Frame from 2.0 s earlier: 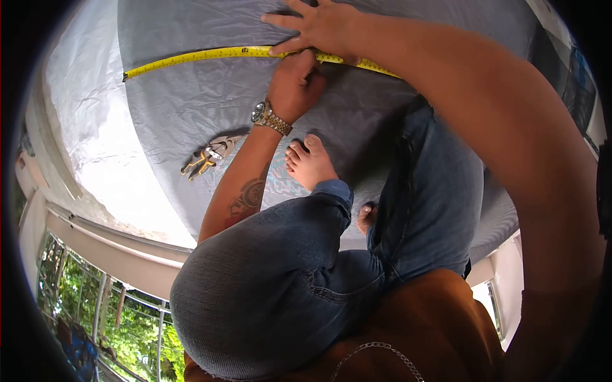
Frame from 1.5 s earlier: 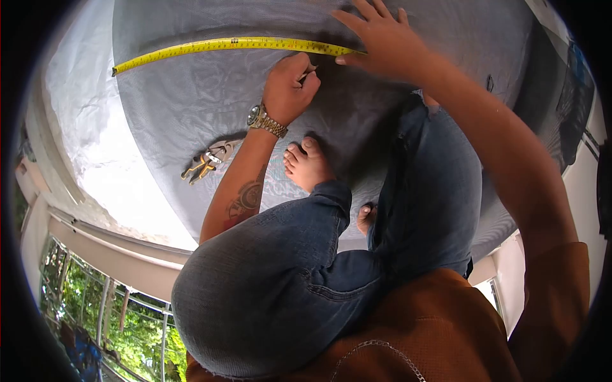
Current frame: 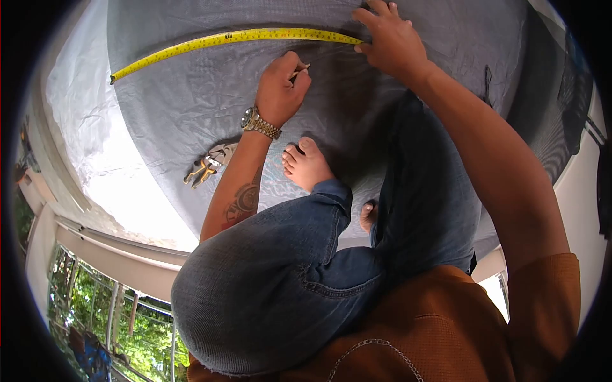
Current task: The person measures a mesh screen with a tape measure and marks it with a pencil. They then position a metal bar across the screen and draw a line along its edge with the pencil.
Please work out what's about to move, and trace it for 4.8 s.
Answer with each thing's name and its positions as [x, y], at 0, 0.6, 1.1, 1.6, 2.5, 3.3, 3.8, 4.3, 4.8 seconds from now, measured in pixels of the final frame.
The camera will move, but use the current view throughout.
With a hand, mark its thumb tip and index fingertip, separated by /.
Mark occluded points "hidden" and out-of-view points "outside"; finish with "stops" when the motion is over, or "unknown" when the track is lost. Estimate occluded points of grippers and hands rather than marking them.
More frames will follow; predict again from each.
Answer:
yellow tape measure with black case: [282, 33] [282, 34] [312, 37] [316, 41] [299, 30] [376, 95] [338, 112] outside outside
short wooden pencil: [299, 71] [301, 78] hidden hidden hidden hidden [243, 310] hidden hidden
left hand: [305, 73]/[300, 72] [306, 78]/[301, 76] [190, 206]/[190, 192] [263, 273]/[260, 266] [282, 272]/[284, 266] [277, 257]/[277, 252] [252, 306]/[240, 304] [294, 234]/[262, 213] [288, 188]/[272, 186]
right hand: [368, 47]/[362, 15] [364, 51]/[359, 13] [364, 50]/[359, 16] [368, 55]/[362, 18] [483, 115]/[492, 102] [524, 206]/[519, 200] [449, 251]/[432, 238] [245, 176]/[248, 164] outside

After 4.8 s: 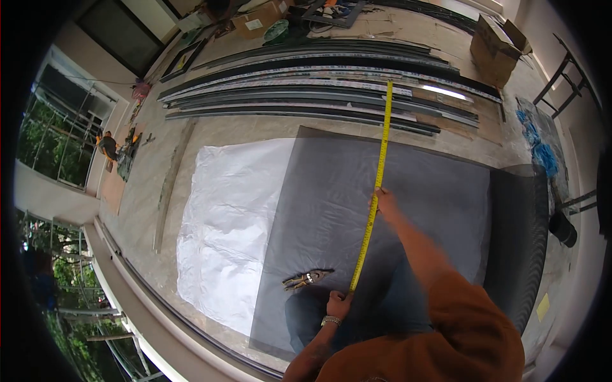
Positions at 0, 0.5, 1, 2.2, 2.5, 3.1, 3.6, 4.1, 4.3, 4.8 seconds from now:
yellow tape measure with black case: [376, 196] [371, 196] [371, 212] [371, 223] [373, 216] [370, 224] [371, 226] [371, 224] [371, 223] hidden
short wooden pencil: hidden hidden hidden [346, 291] [348, 291] [349, 268] [357, 247] [362, 242] stops
left hand: [351, 296]/[341, 296] [350, 283]/[341, 283] [358, 293]/[349, 292] [355, 295]/[349, 290] [354, 293]/[351, 289] [352, 266]/[352, 264] [360, 245]/[360, 243] [364, 239]/[363, 239] stops
right hand: [376, 188]/[371, 196] [366, 214]/[363, 222] [365, 236]/[362, 242] [367, 241]/[371, 244] [376, 213]/[381, 199] [374, 212]/[377, 181] [372, 214]/[378, 181] unknown

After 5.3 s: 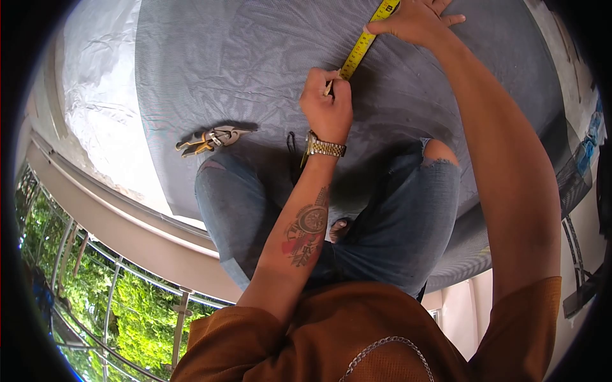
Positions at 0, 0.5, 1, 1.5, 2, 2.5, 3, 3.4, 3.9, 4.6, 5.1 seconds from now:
yellow tape measure with black case: hidden hidden hidden hidden hidden [360, 49] [372, 34] outside outside [166, 14] [196, 1]
short wooden pencil: [329, 86] [325, 81] [330, 85] [328, 84] [329, 85] [316, 91] [286, 150] [215, 185] [154, 156] [137, 143] [134, 61]
left hand: [338, 80]/[336, 79] [331, 75]/[331, 75] [336, 79]/[336, 77] [333, 78]/[332, 76] [334, 79]/[333, 77] [329, 89]/[326, 88] [324, 181]/[294, 151] [236, 200]/[213, 165] [171, 160]/[149, 143] [155, 142]/[139, 136] [137, 52]/[140, 44]

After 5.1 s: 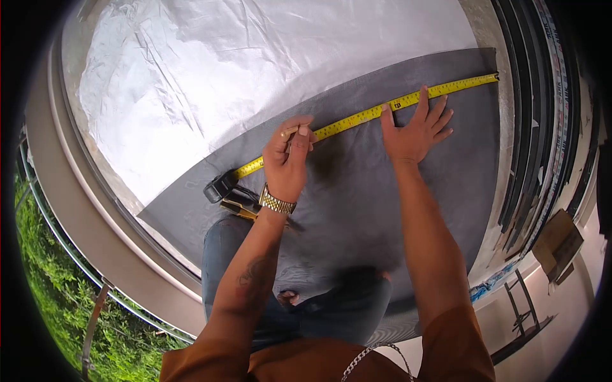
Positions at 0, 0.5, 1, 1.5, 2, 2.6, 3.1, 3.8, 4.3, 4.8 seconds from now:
yellow tape measure with black case: [356, 119] [352, 126] [351, 128] [350, 130] [350, 130] [351, 130] [352, 130] [355, 118] [366, 139] [284, 292]
short wooden pencil: [290, 132] [312, 134] [314, 135] [317, 132] [317, 133] [317, 133] [316, 125] [224, 147] [205, 182] hidden
left hand: [304, 133]/[309, 124] [316, 129]/[313, 127] [318, 132]/[317, 130] [318, 131]/[316, 130] [319, 131]/[316, 130] [318, 129]/[317, 128] [317, 127]/[317, 125] [250, 162]/[243, 154] [232, 199]/[221, 190] [240, 294]/[221, 282]

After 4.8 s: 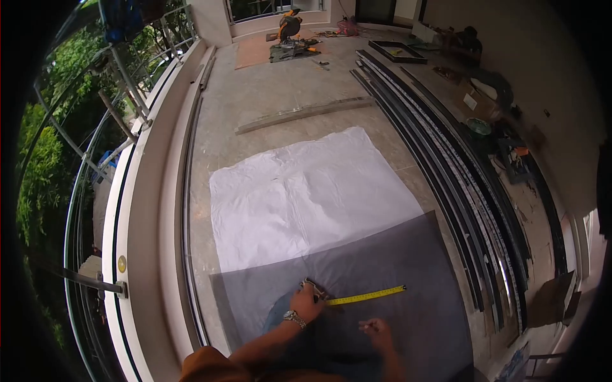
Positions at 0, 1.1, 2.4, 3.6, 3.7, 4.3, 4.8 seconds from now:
yellow tape measure with black case: [349, 300] [209, 340] [340, 196] [373, 197] stops
left hand: [323, 301]/[313, 293] [212, 337]/[206, 328] [351, 199]/[348, 193] unknown

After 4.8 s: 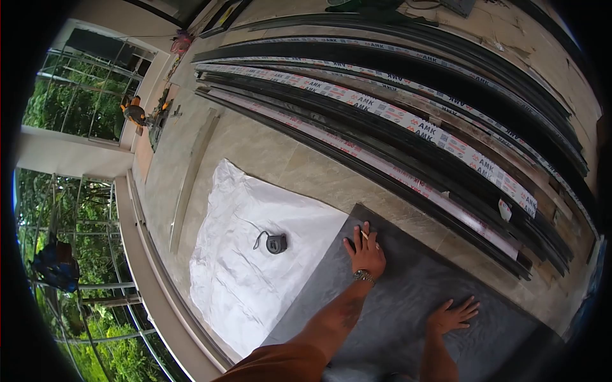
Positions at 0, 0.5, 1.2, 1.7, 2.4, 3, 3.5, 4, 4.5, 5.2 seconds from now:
short wooden pencil: [365, 236] [365, 234] [335, 262] [315, 279] [175, 207] hidden hidden hidden hidden outside
long silver metal bar: [192, 177] [192, 177] [192, 177] [192, 177] [197, 180] [203, 183] [212, 225] [255, 327] [290, 348] [331, 351]
left hand: [376, 246]/[372, 233] [376, 246]/[372, 232] [332, 289]/[332, 274] [317, 293]/[318, 282] [183, 210]/[177, 205] [185, 211]/[180, 207] [191, 282]/[189, 286] outside/[231, 381] outside outside
right hand: [454, 299]/[473, 297] [453, 299]/[473, 297] [303, 269]/[306, 256] [271, 228]/[273, 210] [272, 230]/[273, 209] [272, 231]/[274, 210] [273, 229]/[276, 209] [245, 363]/[248, 364] outside outside

